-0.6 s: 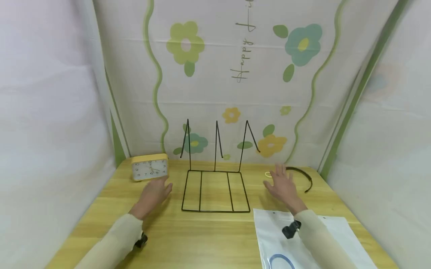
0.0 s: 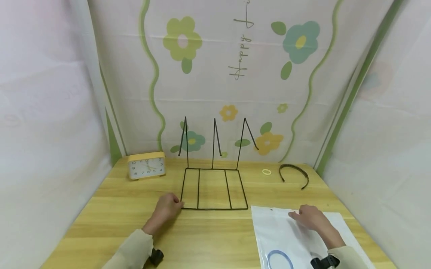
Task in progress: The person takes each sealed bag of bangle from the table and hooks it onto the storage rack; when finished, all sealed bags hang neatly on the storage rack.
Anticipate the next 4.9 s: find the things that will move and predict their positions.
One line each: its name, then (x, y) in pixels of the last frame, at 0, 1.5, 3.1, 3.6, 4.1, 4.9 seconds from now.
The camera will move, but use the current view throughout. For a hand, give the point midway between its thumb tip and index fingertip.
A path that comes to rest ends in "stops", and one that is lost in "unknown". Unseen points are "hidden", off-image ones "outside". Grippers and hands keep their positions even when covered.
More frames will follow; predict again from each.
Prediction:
sealed bag with blue bangle: (278, 241) (275, 226) (183, 189) (185, 183) (185, 165) (184, 149)
left hand: (180, 207) (180, 211) (172, 200) unknown
right hand: (296, 218) (289, 197) (205, 161) (203, 154) (202, 136) (201, 128)

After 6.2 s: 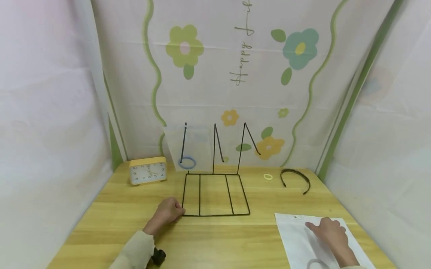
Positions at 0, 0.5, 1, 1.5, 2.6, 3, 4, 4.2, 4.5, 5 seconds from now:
sealed bag with brownish bangle: (306, 245) (305, 245) (306, 245) (309, 242) (308, 238) (294, 218) (235, 201) (232, 194) (228, 195) (224, 188)
right hand: (314, 230) (314, 228) (320, 225) (329, 224) (341, 216) (324, 201) (261, 177) (257, 174) (251, 173) (247, 168)

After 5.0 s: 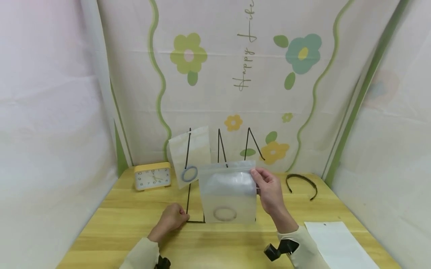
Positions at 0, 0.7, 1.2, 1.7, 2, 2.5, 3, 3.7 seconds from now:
sealed bag with brownish bangle: (228, 193) (226, 187) (225, 180) (224, 174) (223, 170) (221, 164) (221, 160) (217, 155)
right hand: (251, 173) (248, 166) (247, 160) (244, 153) (243, 150) (240, 144) (239, 140) (247, 146)

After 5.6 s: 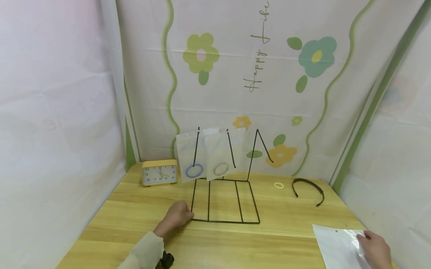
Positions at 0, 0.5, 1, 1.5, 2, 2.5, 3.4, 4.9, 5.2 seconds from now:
sealed bag with white bangle: (343, 251) (345, 248) (351, 241) (337, 223) (310, 212) (286, 201) (273, 188) (262, 173) (260, 167)
right hand: (366, 238) (374, 232) (384, 215) (372, 210) (341, 197) (312, 181) (297, 170) (284, 152) (282, 147)

